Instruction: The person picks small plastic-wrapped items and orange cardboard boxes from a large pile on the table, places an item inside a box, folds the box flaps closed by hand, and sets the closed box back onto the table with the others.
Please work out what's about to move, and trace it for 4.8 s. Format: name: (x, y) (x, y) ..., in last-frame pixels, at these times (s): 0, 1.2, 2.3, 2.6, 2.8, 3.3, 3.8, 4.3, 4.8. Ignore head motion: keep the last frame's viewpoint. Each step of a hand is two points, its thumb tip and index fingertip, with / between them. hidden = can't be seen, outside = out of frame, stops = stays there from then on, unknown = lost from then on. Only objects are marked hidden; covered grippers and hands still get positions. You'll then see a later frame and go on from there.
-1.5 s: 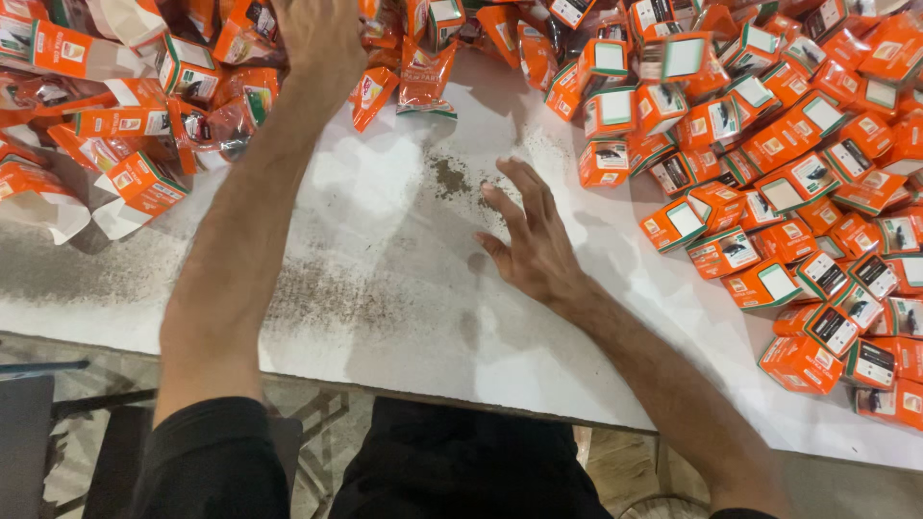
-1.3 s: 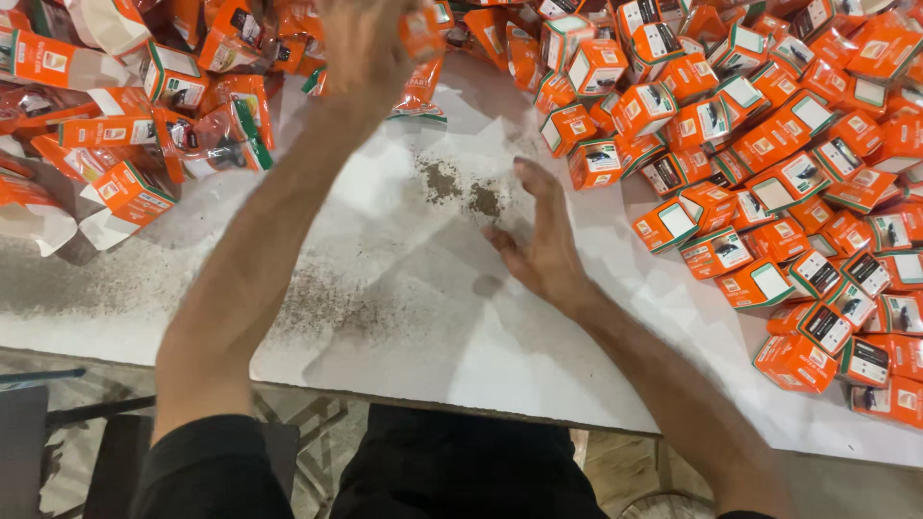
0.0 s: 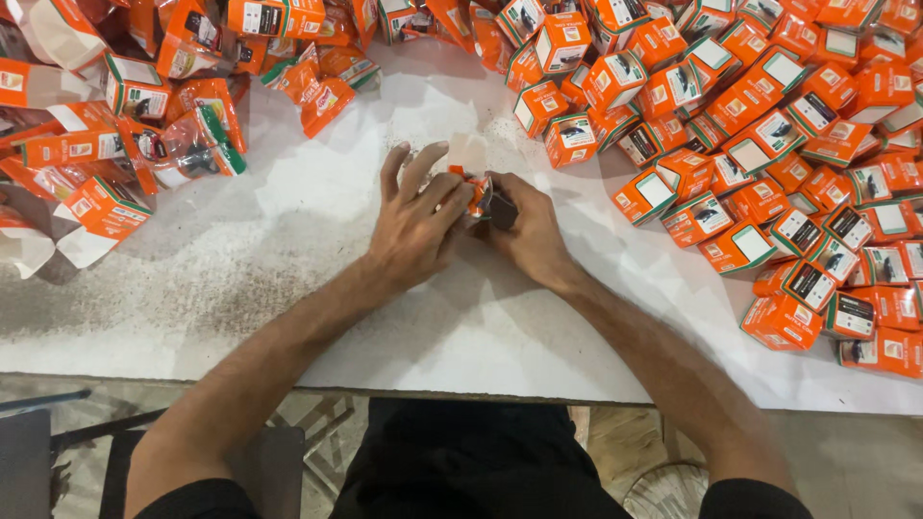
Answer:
orange cardboard box: (485, 199) (456, 200) (459, 201) (464, 205) (462, 186) hidden hidden hidden hidden
orange plastic-wrapped item: (473, 193) (456, 203) hidden hidden hidden hidden hidden hidden hidden
orange cardboard box: hidden hidden hidden hidden hidden hidden (470, 199) (484, 212) (489, 215)
orange plastic-wrapped item: (320, 98) (320, 98) (320, 98) (320, 98) (320, 98) (320, 98) (306, 86) (455, 205) (476, 201)
left hand: (471, 215)/(470, 189) (453, 182)/(453, 181) (454, 219)/(454, 200) (446, 230)/(454, 214) (445, 226)/(456, 195) unknown
right hand: (472, 226)/(480, 185) (471, 238)/(484, 177) (472, 235)/(488, 196) (472, 232)/(470, 204) (483, 211)/(474, 189) (471, 205)/(493, 139) (459, 225)/(473, 157) (473, 237)/(468, 194) (480, 238)/(480, 180)

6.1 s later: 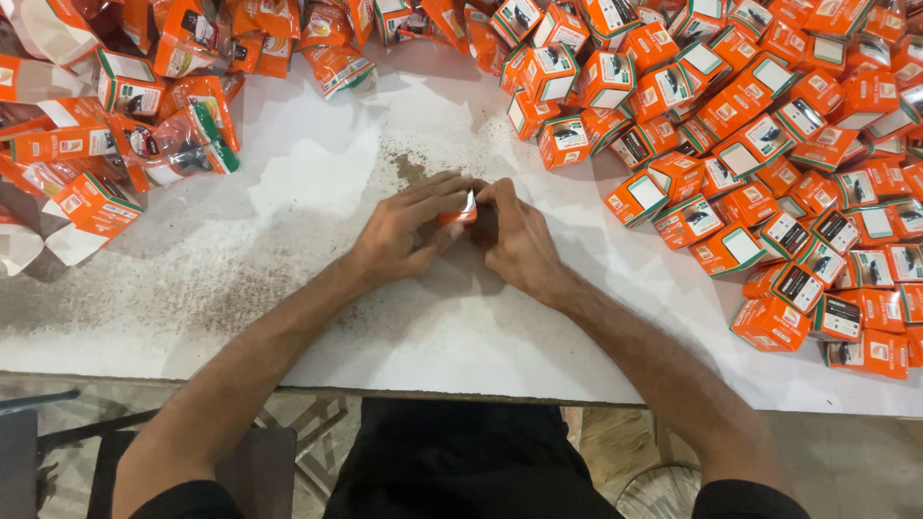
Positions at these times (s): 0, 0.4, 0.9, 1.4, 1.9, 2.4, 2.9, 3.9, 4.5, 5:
orange cardboard box: (461, 211) (467, 211) (524, 129) (621, 32) stops
orange cardboard box: hidden hidden hidden hidden (444, 211) (454, 212) (462, 217) (444, 210) stops
orange plastic-wrapped item: (183, 146) (183, 146) (183, 146) (179, 139) (174, 132) (379, 207) (444, 207) (438, 200) hidden hidden
left hand: (453, 223)/(464, 197) (440, 229)/(455, 216) (380, 182)/(386, 149) (160, 35)/(139, 7) (223, 175)/(215, 109) (386, 226)/(367, 202) (447, 233)/(451, 197) (428, 205)/(446, 195) (442, 232)/(452, 195) (445, 226)/(445, 210)
right hand: (473, 233)/(483, 195) (474, 231)/(478, 201) (508, 156)/(529, 131) (450, 219)/(455, 162) (448, 247)/(446, 186) (459, 242)/(457, 195) (460, 243)/(455, 193) (468, 240)/(452, 198) (464, 240)/(473, 202) (466, 242)/(475, 203)

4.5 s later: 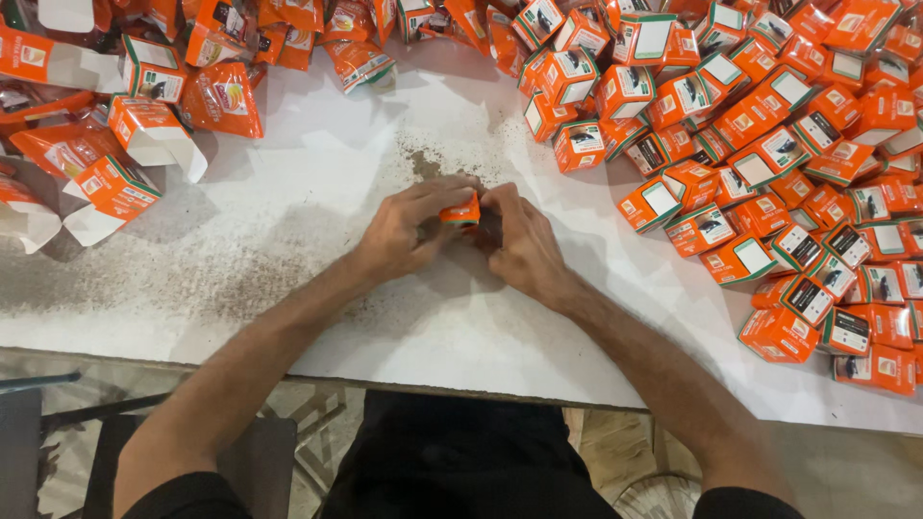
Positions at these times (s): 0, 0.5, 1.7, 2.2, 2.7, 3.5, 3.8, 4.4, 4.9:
orange cardboard box: (461, 211) (462, 210) (634, 166) stops
orange cardboard box: hidden hidden hidden hidden (380, 18) (472, 199) (478, 207) (483, 206) (475, 203)
orange plastic-wrapped item: hidden hidden hidden hidden hidden (367, 90) (417, 143) (470, 200) (466, 199)
right hand: (476, 238)/(487, 201) (478, 241)/(489, 202) (465, 227)/(470, 165) (470, 220)/(480, 161) (469, 228)/(469, 173) (472, 230)/(483, 182) (478, 240)/(483, 203) (482, 237)/(480, 193) (485, 240)/(484, 187)

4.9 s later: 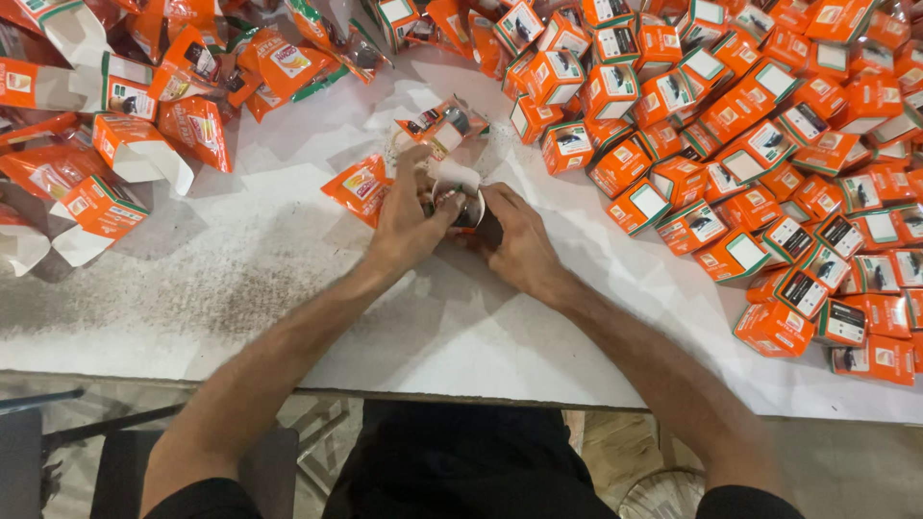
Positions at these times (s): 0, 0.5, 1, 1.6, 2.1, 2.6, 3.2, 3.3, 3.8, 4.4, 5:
orange cardboard box: (463, 208) (459, 205) (457, 206) (463, 207) (550, 120) (637, 59) stops
orange plastic-wrapped item: (363, 187) (363, 187) (363, 187) (363, 187) (363, 187) (363, 187) (384, 174) (394, 164) (456, 206) (458, 204) hidden
orange cardboard box: hidden hidden hidden hidden hidden (243, 45) (461, 205) (463, 204) (485, 216) (465, 204) (456, 204)
left hand: (457, 200)/(442, 165) (444, 199)/(460, 184) (460, 197)/(469, 177) (457, 228)/(457, 212) (334, 158)/(330, 116) (279, 85)/(277, 82) (382, 188)/(397, 163) (397, 195)/(400, 165) (462, 230)/(465, 199) (462, 199)/(452, 180) (454, 200)/(462, 187)
right hand: (475, 244)/(471, 191) (478, 243)/(465, 193) (470, 238)/(475, 210) (478, 241)/(485, 198) (518, 163)/(549, 130) (461, 221)/(484, 151) (462, 242)/(474, 192) (463, 241)/(472, 194) (467, 241)/(476, 198) (470, 239)/(486, 182) (471, 240)/(472, 192)

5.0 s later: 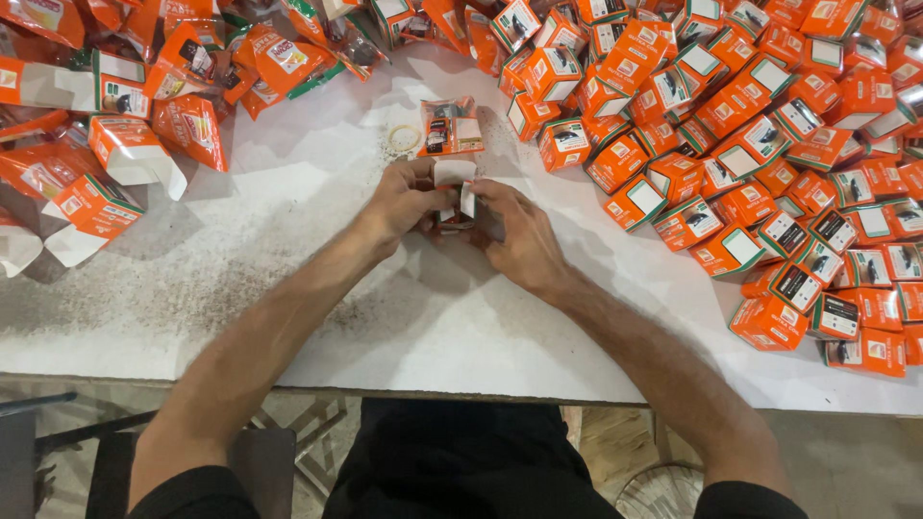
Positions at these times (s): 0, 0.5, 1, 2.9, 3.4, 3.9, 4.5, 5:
left hand: (452, 197)/(460, 185) (446, 208)/(465, 180) (453, 228)/(459, 210) unknown
right hand: (469, 237)/(470, 189) (472, 235)/(467, 193) (474, 236)/(486, 190) (473, 185)/(474, 124) outside outside outside (369, 10)/outside

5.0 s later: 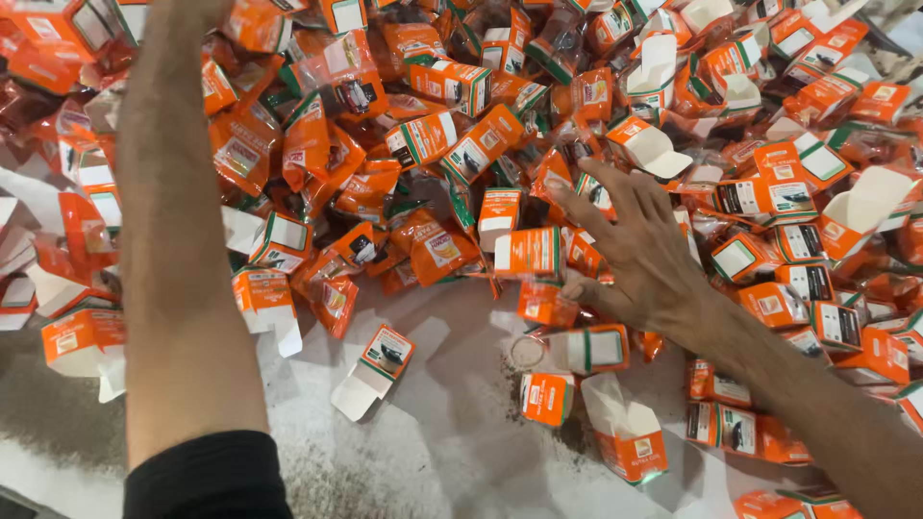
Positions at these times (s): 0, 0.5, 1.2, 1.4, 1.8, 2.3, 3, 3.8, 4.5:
orange cardboard box: (630, 440) (630, 440) (630, 440) (630, 440) (630, 440) (630, 440) outside outside outside
orange plastic-wrapped item: hidden hidden hidden hidden hidden hidden hidden outside (616, 476)
orange cardboard box: hidden hidden (466, 254) (466, 254) (546, 274) hidden hidden hidden hidden
left hand: (405, 70)/(406, 13) (490, 114)/(491, 46) (483, 132)/(494, 103) (472, 198)/(484, 152) (532, 210)/(510, 218) (515, 443)/(511, 399) unknown
right hand: (558, 282)/(559, 185) (536, 297)/(533, 218) (640, 387)/(654, 310) (629, 399)/(643, 318) (656, 450)/(686, 342) (871, 396)/outside (605, 518)/(641, 451) outside/(603, 471) (599, 496)/(609, 463)

